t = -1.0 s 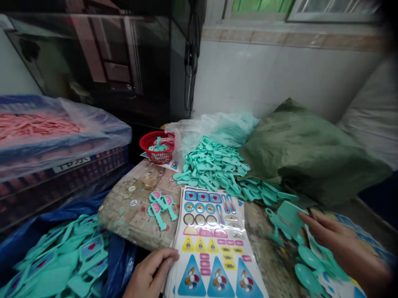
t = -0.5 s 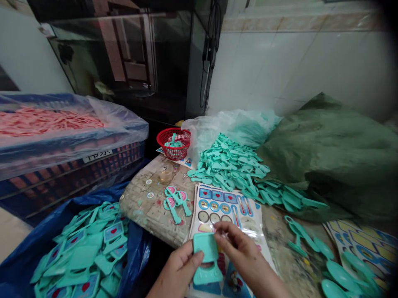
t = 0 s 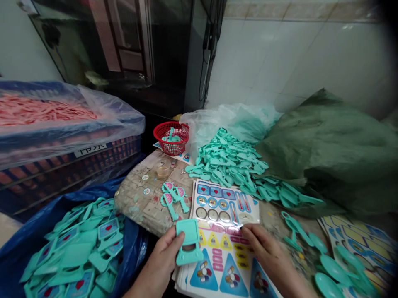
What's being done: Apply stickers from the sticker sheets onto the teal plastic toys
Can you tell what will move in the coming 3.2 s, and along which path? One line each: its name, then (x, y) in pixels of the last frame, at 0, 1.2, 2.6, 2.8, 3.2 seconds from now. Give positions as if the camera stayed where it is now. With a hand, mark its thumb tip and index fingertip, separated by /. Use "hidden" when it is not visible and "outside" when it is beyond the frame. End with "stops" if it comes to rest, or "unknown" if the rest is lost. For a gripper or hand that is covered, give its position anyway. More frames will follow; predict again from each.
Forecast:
teal square toy monitor: (188, 240) (200, 227) hidden (198, 231) (202, 241)
blue heart sticker: (203, 190) (203, 190) (210, 209) (204, 227) (202, 231)
left hand: (187, 232)/(193, 224) (199, 219)/(203, 213) unknown
right hand: (241, 229)/(239, 235) (213, 193)/(212, 196) (218, 208)/(226, 217) (214, 226)/(222, 235) (212, 230)/(221, 239)

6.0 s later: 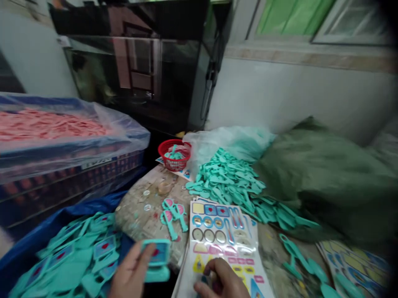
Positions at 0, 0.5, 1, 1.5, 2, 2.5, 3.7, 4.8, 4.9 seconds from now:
teal round-headed toy tool: hidden hidden (241, 203) (189, 262) (194, 265) (194, 265) (194, 266) (209, 270) (209, 270)
pink semicircle sticker: (215, 249) (215, 249) (215, 249) (215, 249) (215, 249) (215, 249) (215, 249) (209, 259) (209, 259)

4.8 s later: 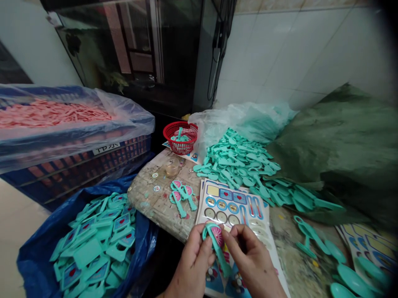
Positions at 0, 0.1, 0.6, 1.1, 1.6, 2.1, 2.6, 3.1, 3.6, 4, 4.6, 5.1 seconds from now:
teal round-headed toy tool: (217, 246) (217, 246) (215, 244) (214, 244) (215, 247) (215, 247) (216, 249) (214, 249) (212, 251) (207, 256) (201, 255) (205, 260)
pink semicircle sticker: (218, 236) (218, 236) (215, 235) (215, 235) (215, 236) (215, 237) (216, 238) (215, 239) (215, 242) (212, 244) (211, 254) (220, 257)
left hand: (212, 235)/(214, 225) (212, 235)/(213, 225) (212, 236)/(214, 227) (211, 236)/(213, 228) (211, 237)/(214, 228) (211, 238)/(213, 229) (210, 237)/(214, 228) (211, 239)/(213, 231) (210, 243)/(214, 238) (207, 245)/(213, 242) (207, 246)/(214, 244) (208, 245)/(216, 243)
right hand: (224, 231)/(231, 242) (224, 231)/(231, 242) (221, 231)/(228, 242) (221, 232)/(228, 242) (221, 233)/(229, 243) (221, 235)/(229, 244) (225, 239)/(222, 243) (222, 248)/(219, 241) (220, 252)/(215, 247) (214, 247)/(218, 259) (213, 249)/(226, 267) (220, 252)/(219, 266)

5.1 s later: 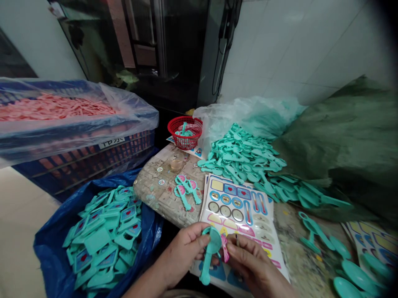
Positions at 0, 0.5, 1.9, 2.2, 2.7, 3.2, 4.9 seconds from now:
pink semicircle sticker: (225, 248) (220, 240) (220, 242) (220, 241) (218, 241) (218, 242) (208, 238)
left hand: (213, 236)/(221, 234) (215, 232)/(222, 230) (216, 238)/(222, 234) (215, 236)/(221, 231) (214, 237)/(220, 231) (213, 241)/(218, 234) (209, 228)/(210, 230)
right hand: (226, 242)/(224, 255) (223, 240)/(225, 256) (223, 238)/(238, 259) (222, 238)/(229, 256) (221, 238)/(234, 258) (222, 240)/(231, 259) unknown

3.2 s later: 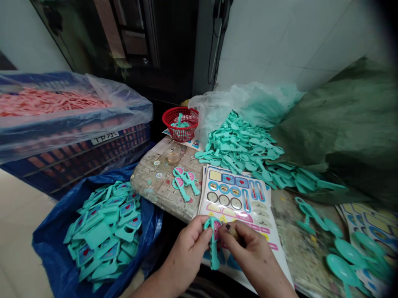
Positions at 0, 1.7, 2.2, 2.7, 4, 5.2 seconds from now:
teal round-headed toy tool: (214, 239) (205, 235) (213, 239) (183, 195) (180, 189) (180, 189)
pink semicircle sticker: (217, 230) (207, 226) (215, 233) (183, 187) (177, 182) (177, 182)
teal round-headed toy tool: hidden hidden hidden hidden (216, 216) (217, 204)
left hand: (213, 229)/(217, 222) (207, 217)/(209, 219) (215, 226)/(219, 233) (181, 183)/(180, 179) (211, 207)/(214, 202) (217, 195)/(217, 196)

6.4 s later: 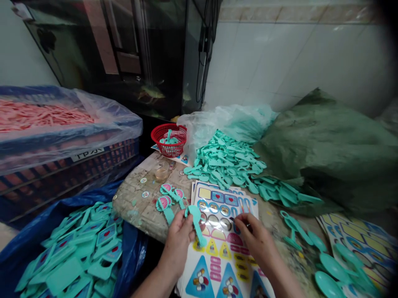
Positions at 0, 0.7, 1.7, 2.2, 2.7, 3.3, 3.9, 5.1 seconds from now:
teal round-headed toy tool: (197, 222) (216, 248) (217, 249) (215, 246) (222, 253) (222, 253) (222, 254) (168, 212)
pink semicircle sticker: (234, 238) (234, 238) (232, 237) (227, 244) (222, 242) (221, 242) (220, 243) (164, 203)
left hand: (193, 213)/(194, 210) (219, 235)/(219, 232) (222, 236)/(219, 236) (216, 236)/(217, 228) (219, 246)/(219, 229) (219, 247)/(219, 230) (219, 250)/(218, 234) (173, 213)/(173, 205)
right hand: (237, 219)/(235, 224) (244, 235)/(244, 242) (236, 232)/(242, 236) (236, 241)/(242, 253) (230, 241)/(235, 251) (229, 242)/(235, 251) (227, 244)/(235, 253) (261, 200)/(262, 201)

